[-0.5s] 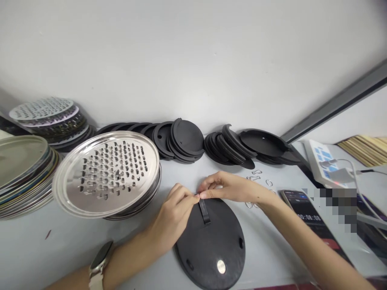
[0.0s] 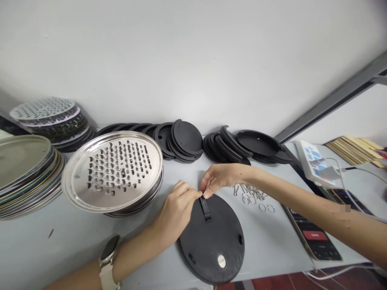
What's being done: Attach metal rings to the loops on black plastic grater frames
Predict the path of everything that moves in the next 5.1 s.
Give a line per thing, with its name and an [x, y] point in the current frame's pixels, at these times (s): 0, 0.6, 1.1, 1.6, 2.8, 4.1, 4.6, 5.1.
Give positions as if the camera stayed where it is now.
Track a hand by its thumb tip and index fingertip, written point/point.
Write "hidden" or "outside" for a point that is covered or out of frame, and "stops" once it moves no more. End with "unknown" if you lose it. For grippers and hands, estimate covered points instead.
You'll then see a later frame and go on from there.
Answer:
right hand: [204, 199]/[202, 196] [204, 199]/[202, 196] [206, 200]/[203, 197] [205, 197]/[202, 195] [212, 193]/[205, 196] [210, 190]/[204, 192] [204, 191]/[200, 188] [205, 192]/[200, 185]

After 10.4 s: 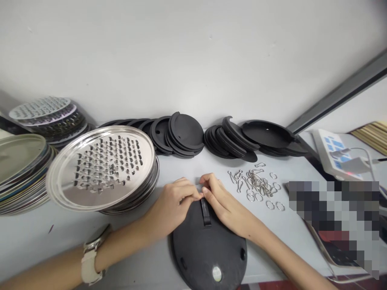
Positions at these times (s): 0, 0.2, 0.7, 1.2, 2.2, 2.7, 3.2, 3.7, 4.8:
round black plastic grater frame with sticker: [209, 246] [209, 246] [209, 246] [209, 245] [209, 242] [207, 241] [208, 241] [207, 239] [191, 234]
small metal ring clasp: [203, 194] [203, 193] [203, 193] [204, 192] [207, 191] [205, 191] [203, 190] [221, 184] [200, 185]
left hand: [197, 193]/[201, 207] [197, 194]/[201, 208] [196, 194]/[200, 206] [195, 193]/[202, 204] [198, 192]/[204, 203] [200, 192]/[204, 202] [196, 192]/[203, 186] [204, 243]/[191, 200] [187, 213]/[190, 187]
right hand: [206, 188]/[202, 189] [205, 188]/[201, 191] [206, 188]/[202, 193] [208, 189]/[203, 192] [212, 184]/[206, 190] [211, 183]/[205, 186] [212, 188]/[213, 194] [225, 184]/[224, 190] [208, 189]/[209, 193]

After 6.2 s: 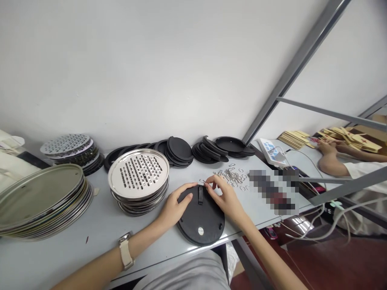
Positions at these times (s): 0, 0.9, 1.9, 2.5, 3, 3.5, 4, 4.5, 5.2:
left hand: [193, 194]/[198, 184] [192, 194]/[195, 182] [191, 192]/[195, 183] [197, 186]/[200, 189] [198, 185]/[202, 188] [197, 185]/[204, 188] stops
right hand: [209, 185]/[206, 187] [207, 191]/[199, 185] [206, 184]/[198, 183] [206, 188]/[199, 186] [208, 191]/[201, 188] [207, 191]/[200, 191] [207, 190]/[201, 192] [209, 189]/[203, 193] [211, 188]/[205, 192]

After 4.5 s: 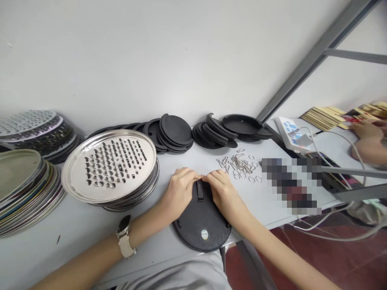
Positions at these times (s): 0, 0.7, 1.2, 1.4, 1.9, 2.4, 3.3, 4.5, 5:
round black plastic grater frame with sticker: [202, 216] [202, 215] [202, 214] [201, 214] [202, 215] [202, 215] [193, 206] [199, 204] [202, 203]
small metal ring clasp: [202, 177] [202, 177] [202, 177] [202, 177] [203, 178] [201, 176] [200, 169] [211, 175] [210, 167]
left hand: [193, 178]/[202, 182] [195, 177]/[203, 183] [195, 178]/[202, 185] [195, 178]/[201, 186] [195, 177]/[202, 185] [204, 204]/[193, 174] [191, 208]/[184, 171] unknown
right hand: [209, 181]/[201, 186] [211, 179]/[203, 185] [211, 179]/[204, 186] [212, 180]/[204, 186] [213, 182]/[204, 188] [209, 179]/[204, 183] [204, 173]/[201, 172] [211, 177]/[204, 171] [213, 170]/[211, 172]

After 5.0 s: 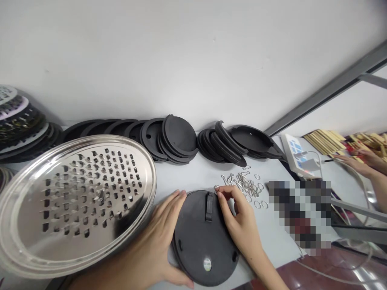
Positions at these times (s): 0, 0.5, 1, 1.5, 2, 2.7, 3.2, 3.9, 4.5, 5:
round black plastic grater frame with sticker: [206, 238] [200, 233] [181, 236] [180, 237] [181, 236] [181, 236] stops
small metal ring clasp: [216, 188] [225, 201] [214, 209] [211, 206] [211, 207] [211, 210] stops
left hand: outside/[185, 197] [169, 242]/[202, 223] [200, 227]/[204, 201] [202, 218]/[205, 204] [201, 218]/[205, 208] [199, 220]/[206, 220] [200, 218]/[206, 219] [199, 218]/[206, 217] [198, 219]/[206, 217] [196, 221]/[206, 217]
right hand: [220, 194]/[217, 194] [230, 207]/[227, 210] [218, 211]/[222, 224] [216, 210]/[224, 222] [214, 209]/[225, 219] [214, 210]/[228, 223] [214, 210]/[227, 223] [212, 210]/[224, 223] [211, 210]/[221, 224] [211, 212]/[218, 226]

